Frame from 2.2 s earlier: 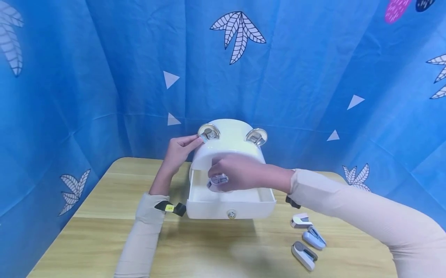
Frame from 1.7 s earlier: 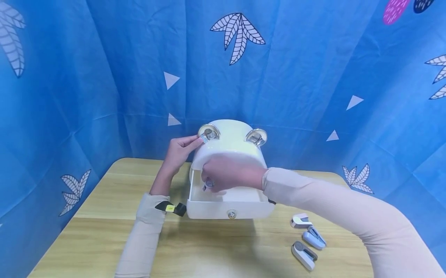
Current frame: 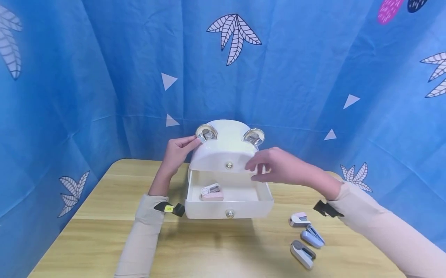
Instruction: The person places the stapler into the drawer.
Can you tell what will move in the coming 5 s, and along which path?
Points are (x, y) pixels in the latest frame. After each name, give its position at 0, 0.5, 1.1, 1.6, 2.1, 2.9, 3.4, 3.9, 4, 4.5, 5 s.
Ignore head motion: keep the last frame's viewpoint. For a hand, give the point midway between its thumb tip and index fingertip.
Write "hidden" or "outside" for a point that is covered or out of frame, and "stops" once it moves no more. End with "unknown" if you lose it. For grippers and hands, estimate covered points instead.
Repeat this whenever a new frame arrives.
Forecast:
pink, white and gray stapler: (300, 221) (300, 221) (300, 221) (298, 219) (298, 220) (297, 206) (291, 178) (264, 180) (258, 181) (242, 188) (236, 191)
right hand: (247, 176) (288, 192) (292, 218) (294, 223) (295, 224) (293, 211) (285, 182) (261, 183) (258, 184) (241, 189) (236, 194)

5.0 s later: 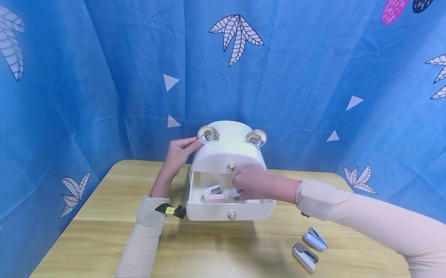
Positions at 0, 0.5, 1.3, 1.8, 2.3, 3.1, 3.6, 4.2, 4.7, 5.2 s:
white rectangular drawer with knob: (231, 203) (231, 203) (231, 203) (231, 203) (231, 203) (230, 202) (229, 197) (228, 187) stops
right hand: (238, 196) (237, 191) (233, 190) (234, 219) (229, 225) (226, 220) (223, 212) (222, 196) (222, 193) (222, 191)

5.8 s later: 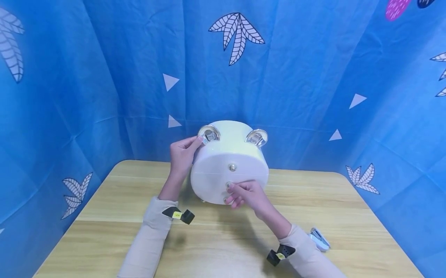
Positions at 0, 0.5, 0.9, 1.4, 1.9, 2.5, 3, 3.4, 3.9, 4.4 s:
white curved-base drawer with knob: (225, 199) (225, 199) (225, 199) (225, 199) (225, 199) (225, 198) (226, 199) (227, 203) (228, 210) (228, 215)
right hand: (225, 191) (225, 191) (226, 195) (226, 206) (223, 202) (222, 203) (222, 206) (224, 214) (224, 228) (224, 238)

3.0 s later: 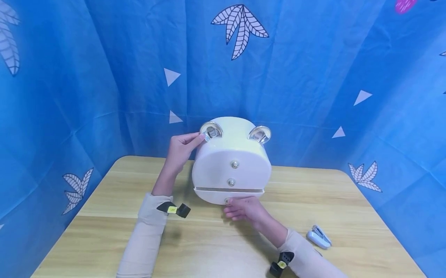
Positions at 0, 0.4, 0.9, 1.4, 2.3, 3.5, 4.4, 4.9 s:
light blue stapler: (319, 237) (319, 237) (319, 237) (319, 237) (319, 237) (319, 237) (309, 220) (291, 195)
white curved-base drawer with knob: (228, 197) (229, 200) (230, 208) (230, 213) stops
right hand: (224, 204) (225, 212) (226, 225) (226, 236) (236, 243) (311, 236) (302, 223) (284, 198)

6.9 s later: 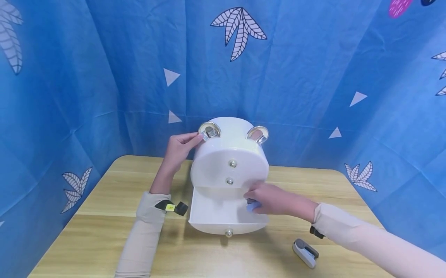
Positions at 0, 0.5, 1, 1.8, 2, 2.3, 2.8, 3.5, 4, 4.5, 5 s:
light blue stapler: (254, 204) (239, 210) (229, 209) (229, 207) (228, 208) (230, 195) stops
white curved-base drawer with knob: (229, 213) (229, 213) (229, 213) (229, 213) (229, 213) (229, 213) (229, 213) (229, 212) (229, 210) (229, 203) (228, 200)
right hand: (249, 208) (236, 215) (225, 212) (220, 208) (220, 211) (228, 230) (233, 256) (223, 243) (221, 234) (221, 221) (221, 215)

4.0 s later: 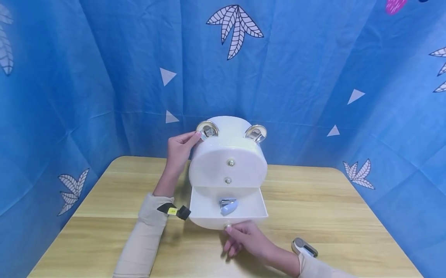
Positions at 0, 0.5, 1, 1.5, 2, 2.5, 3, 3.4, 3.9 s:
gray and white stapler: (305, 249) (305, 249) (305, 249) (305, 249) (305, 249) (305, 249) (305, 249) (305, 251) (297, 229)
white curved-base drawer with knob: (228, 210) (228, 203) (227, 200) (227, 200) (226, 204) stops
right hand: (220, 235) (220, 222) (219, 216) (219, 216) (218, 221) (234, 229) (283, 234) (298, 248) (294, 230)

